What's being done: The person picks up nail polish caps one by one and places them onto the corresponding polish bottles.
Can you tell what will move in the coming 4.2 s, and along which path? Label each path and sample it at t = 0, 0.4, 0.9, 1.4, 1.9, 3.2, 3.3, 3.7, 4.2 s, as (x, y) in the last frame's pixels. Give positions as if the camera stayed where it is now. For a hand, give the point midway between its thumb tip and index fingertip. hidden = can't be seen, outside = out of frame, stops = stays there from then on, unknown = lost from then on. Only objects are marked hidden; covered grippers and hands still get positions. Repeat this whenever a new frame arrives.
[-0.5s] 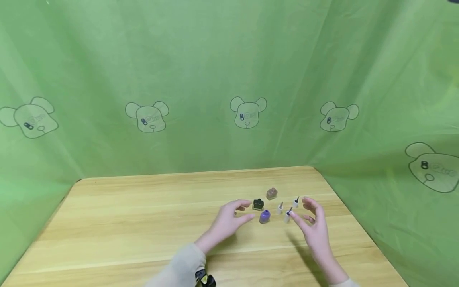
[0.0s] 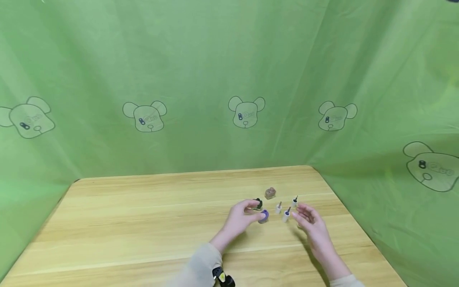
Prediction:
purple nail polish bottle: (264, 216) (264, 215) (264, 215) (263, 215) (264, 216) (242, 216) (241, 214) (235, 212) (231, 208)
white cap with purple brush: (286, 216) (286, 216) (286, 215) (286, 215) (285, 216) (275, 213) (272, 213) (262, 210) (255, 208)
left hand: (273, 207) (275, 211) (277, 214) (277, 215) (276, 216) (256, 214) (255, 213) (249, 211) (244, 208)
right hand: (306, 207) (301, 211) (296, 212) (294, 214) (294, 215) (283, 212) (281, 211) (270, 209) (262, 207)

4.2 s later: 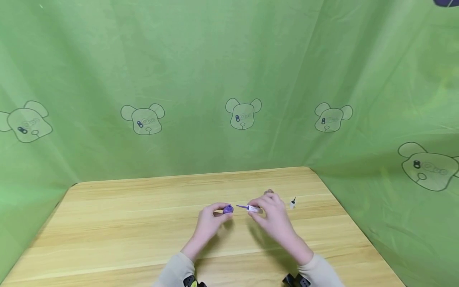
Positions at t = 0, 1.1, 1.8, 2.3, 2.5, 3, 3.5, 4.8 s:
purple nail polish bottle: (228, 210) (228, 212) (230, 214) (233, 217) (235, 219) (237, 222) (232, 213) (235, 214)
white cap with purple brush: (252, 209) (246, 209) (246, 212) (244, 214) (244, 214) (244, 218) (236, 206) (239, 207)
left hand: (242, 209) (243, 211) (246, 213) (249, 217) (251, 218) (253, 222) (246, 212) (250, 213)
right hand: (260, 208) (255, 209) (255, 212) (254, 214) (253, 214) (254, 218) (250, 202) (249, 206)

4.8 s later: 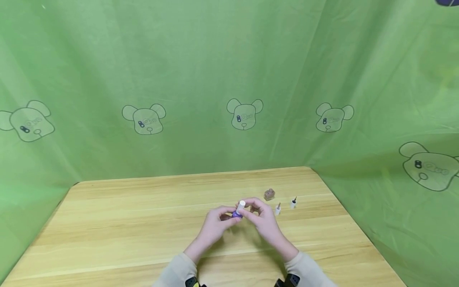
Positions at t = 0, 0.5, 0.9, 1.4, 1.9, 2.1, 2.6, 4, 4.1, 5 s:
purple nail polish bottle: (237, 214) (240, 217) (237, 215) (241, 218) (245, 222) (245, 222) (240, 218) (242, 221) (240, 218) (238, 218)
white cap with purple brush: (240, 207) (245, 207) (242, 206) (246, 208) (250, 210) (249, 210) (244, 208) (246, 211) (244, 209) (241, 208)
left hand: (252, 214) (254, 216) (251, 214) (255, 218) (260, 222) (259, 221) (255, 218) (256, 220) (254, 217) (252, 217)

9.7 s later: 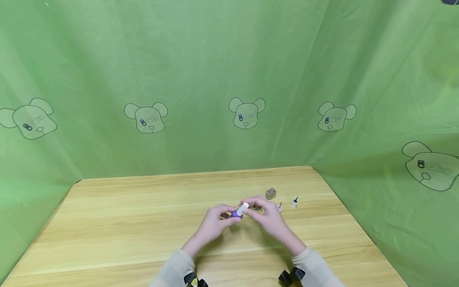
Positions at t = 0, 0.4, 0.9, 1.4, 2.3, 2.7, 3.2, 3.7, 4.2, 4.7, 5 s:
purple nail polish bottle: (237, 215) (237, 216) (237, 217) (235, 213) (192, 187) (174, 187) (166, 192) (163, 192) (165, 192) stops
white cap with purple brush: (243, 209) (245, 209) (245, 209) (241, 207) (194, 180) (175, 179) (165, 184) (162, 186) (164, 185) stops
left hand: (251, 214) (252, 216) (251, 217) (250, 213) (207, 186) (189, 184) (181, 189) stops
right hand: (253, 205) (254, 207) (255, 207) (256, 203) (300, 178) (318, 173) (322, 176) (318, 190) (310, 197) (307, 199) (305, 200)

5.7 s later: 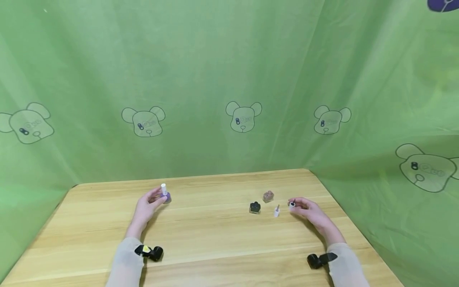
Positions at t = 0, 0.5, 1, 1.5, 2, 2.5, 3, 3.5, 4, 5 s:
white cap with black brush: (292, 206) (292, 207) (297, 204) (302, 200) (304, 198) (305, 196) (304, 196) stops
left hand: (176, 191) (172, 192) (174, 200) (187, 204) (208, 207) (223, 209) (245, 215) (256, 210) (263, 205) (264, 208)
right hand: (300, 204) (301, 203) (305, 201) (312, 197) (313, 196) (312, 194) stops

